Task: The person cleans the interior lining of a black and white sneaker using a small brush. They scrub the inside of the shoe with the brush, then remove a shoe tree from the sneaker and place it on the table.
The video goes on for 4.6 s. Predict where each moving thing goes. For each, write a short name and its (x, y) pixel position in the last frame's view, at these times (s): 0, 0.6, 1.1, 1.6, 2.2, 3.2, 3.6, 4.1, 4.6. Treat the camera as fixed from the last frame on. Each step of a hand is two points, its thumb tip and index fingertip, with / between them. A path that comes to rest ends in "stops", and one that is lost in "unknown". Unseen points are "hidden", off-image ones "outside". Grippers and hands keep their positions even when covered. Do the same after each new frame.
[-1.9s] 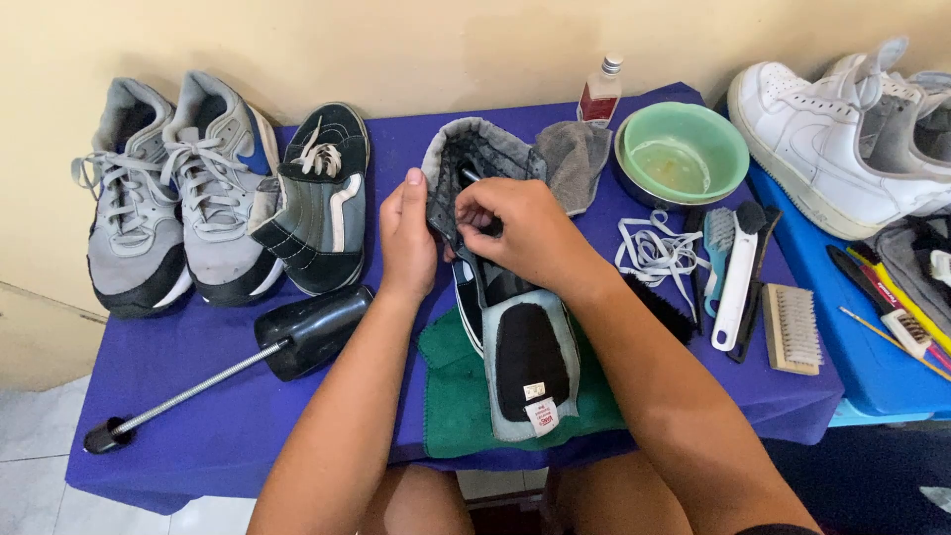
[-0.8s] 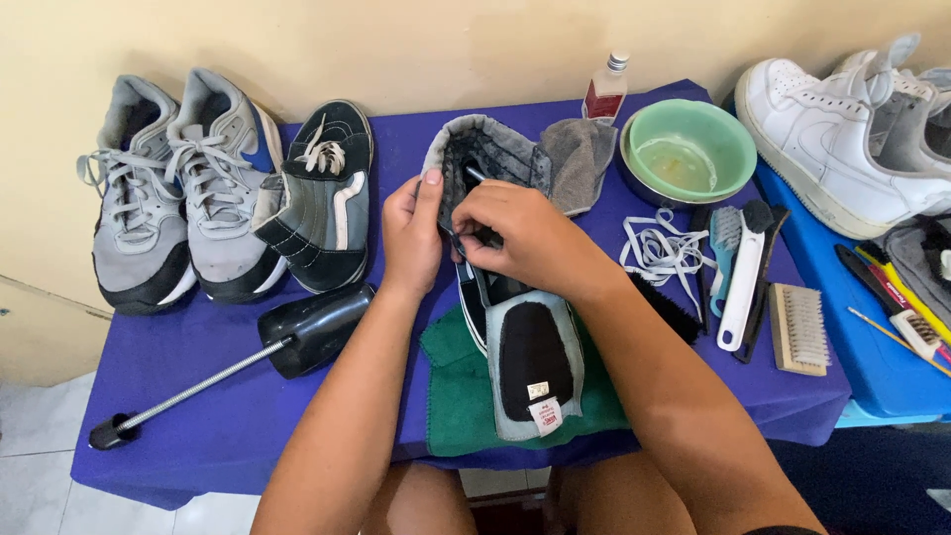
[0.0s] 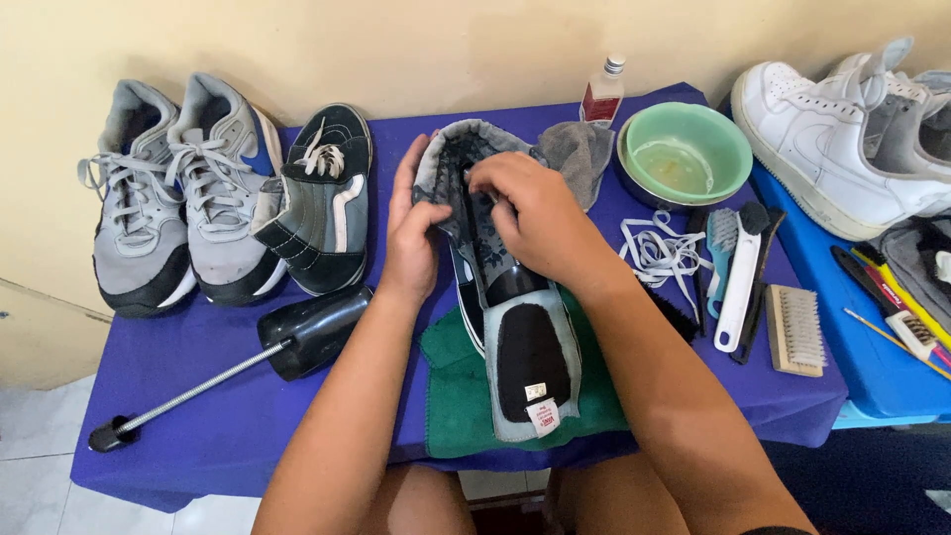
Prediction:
left hand: (448, 211)/(425, 138) (452, 219)/(434, 139) (453, 215)/(437, 140) (454, 216)/(445, 137) (445, 214)/(448, 141) (442, 209)/(449, 142) (439, 212)/(442, 146) (442, 207)/(445, 144) (426, 165)/(452, 154)
right hand: (498, 193)/(466, 183) (497, 226)/(457, 170) (497, 176)/(475, 158) (465, 178)/(462, 146) (482, 148)/(485, 129) (477, 157)/(481, 142) (470, 171)/(472, 150) (480, 163)/(488, 145) (462, 172)/(468, 138)

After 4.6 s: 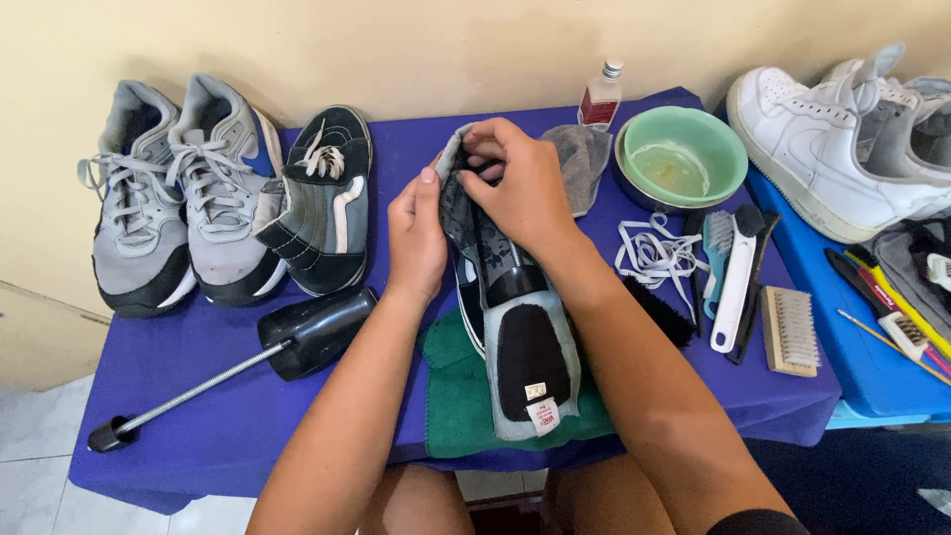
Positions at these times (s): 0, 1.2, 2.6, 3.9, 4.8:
left hand: (427, 167)/(452, 156) (429, 174)/(455, 167) (421, 169)/(443, 170) (438, 173)/(446, 175) (433, 172)/(445, 179)
right hand: (462, 174)/(468, 140) (473, 154)/(482, 135) (480, 168)/(476, 148) (453, 184)/(459, 159) (447, 195)/(452, 160)

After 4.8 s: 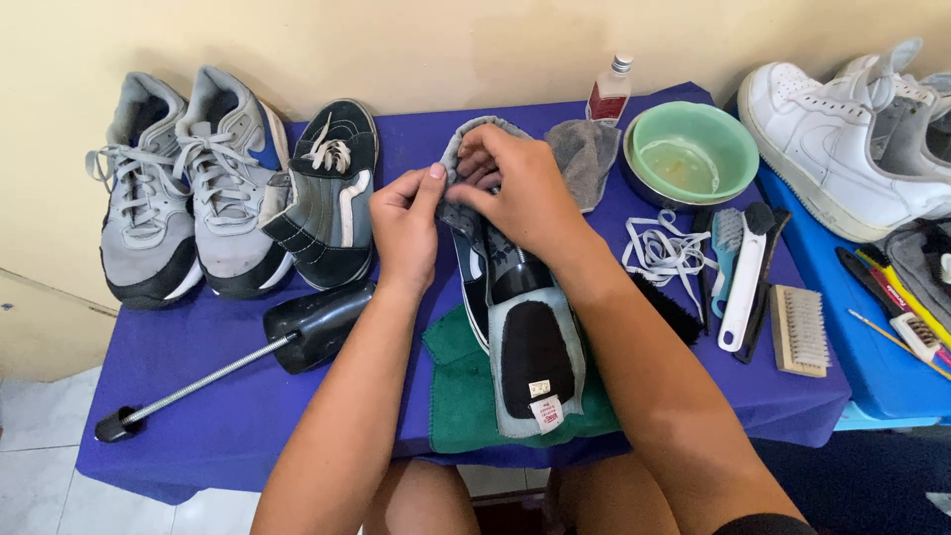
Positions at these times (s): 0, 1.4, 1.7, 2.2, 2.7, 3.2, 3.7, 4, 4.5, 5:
left hand: (440, 166)/(452, 173) (449, 175)/(446, 147) (499, 198)/(483, 175) (507, 171)/(487, 175) (489, 161)/(488, 160) (521, 184)/(486, 165) (494, 165)/(489, 170) (524, 179)/(488, 178) (484, 170)/(489, 168) (501, 168)/(494, 180)
right hand: (453, 189)/(459, 154) (522, 151)/(520, 107) (525, 148)/(516, 109) (527, 152)/(510, 113) (532, 146)/(520, 107) (527, 152)/(515, 110) (533, 142)/(527, 104) (537, 147)/(526, 105) (536, 145)/(527, 103) (526, 150)/(512, 116)

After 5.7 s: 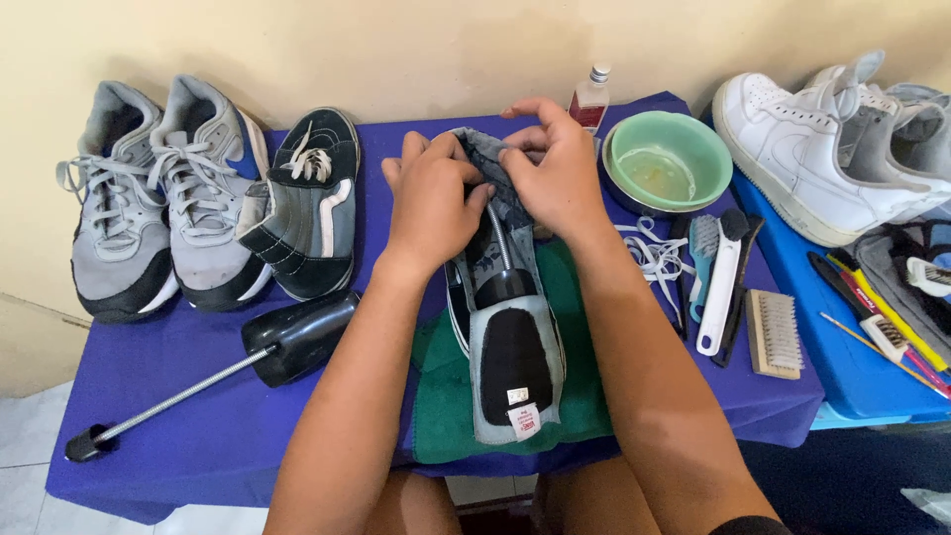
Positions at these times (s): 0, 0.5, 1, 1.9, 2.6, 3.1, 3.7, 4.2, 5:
left hand: (485, 188)/(479, 192) (482, 189)/(473, 190) (472, 169)/(471, 176) (464, 162)/(466, 168) (483, 161)/(470, 172) (467, 164)/(450, 174) (467, 162)/(455, 154) (467, 159)/(461, 163) (446, 167)/(445, 138)
right hand: (510, 154)/(502, 113) (512, 151)/(509, 113) (508, 154)/(505, 117) (506, 150)/(506, 124) (504, 155)/(494, 126) (516, 137)/(511, 123) (489, 142)/(474, 119) (491, 143)/(475, 124) (505, 138)/(487, 122)

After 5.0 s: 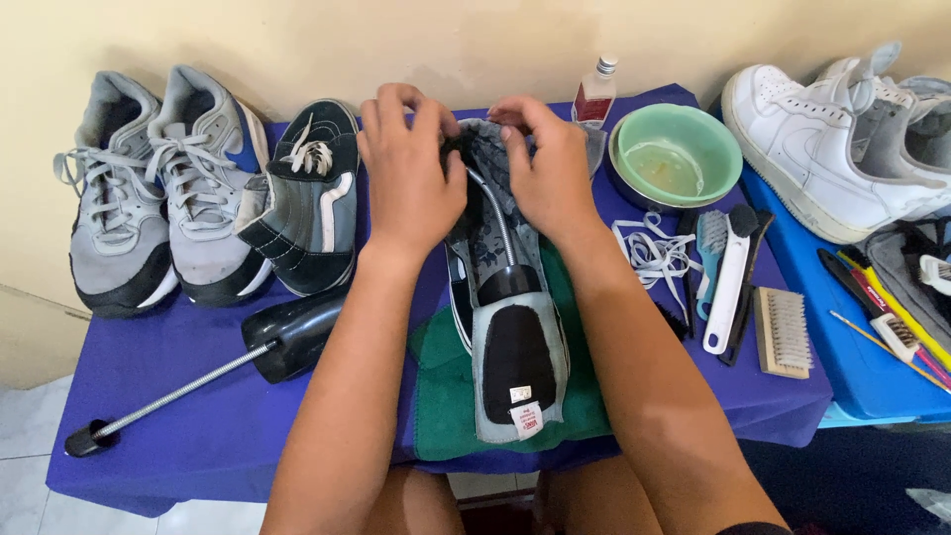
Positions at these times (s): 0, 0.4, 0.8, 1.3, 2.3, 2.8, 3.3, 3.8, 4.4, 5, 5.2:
left hand: (449, 160)/(449, 130) (452, 166)/(459, 118) (453, 145)/(470, 128) (447, 133)/(461, 136) (445, 136)/(455, 124) (436, 140)/(445, 131) (435, 129)/(444, 155) (439, 129)/(450, 131) (438, 132)/(449, 140) stops
right hand: (510, 130)/(492, 114) (493, 160)/(474, 128) (493, 161)/(478, 131) (486, 164)/(471, 136) (460, 149)/(461, 151) (482, 143)/(456, 127) (459, 176)/(459, 142) (462, 171)/(468, 155) (459, 162)/(462, 129) (473, 138)/(474, 131) (476, 145)/(476, 134)

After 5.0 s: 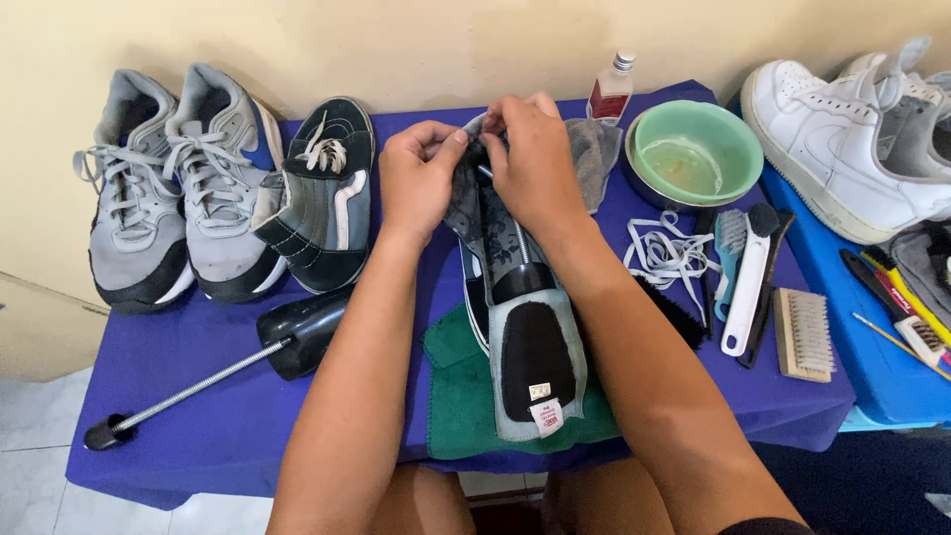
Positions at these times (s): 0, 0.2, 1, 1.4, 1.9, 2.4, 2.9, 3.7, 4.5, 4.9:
left hand: (464, 133)/(470, 142) (459, 130)/(466, 138) (461, 130)/(466, 136) (460, 126)/(467, 130) (466, 127)/(474, 125) (454, 140)/(458, 120) (472, 157)/(469, 152) (469, 152)/(480, 160) (495, 163)/(493, 165) (491, 158)/(485, 165)
right hand: (489, 134)/(490, 127) (492, 141)/(493, 130) (504, 147)/(496, 136) (507, 146)/(509, 122) (504, 151)/(487, 150) (505, 144)/(501, 106) (524, 145)/(506, 102) (534, 153)/(511, 120) (528, 143)/(511, 108) (531, 142)/(519, 108)

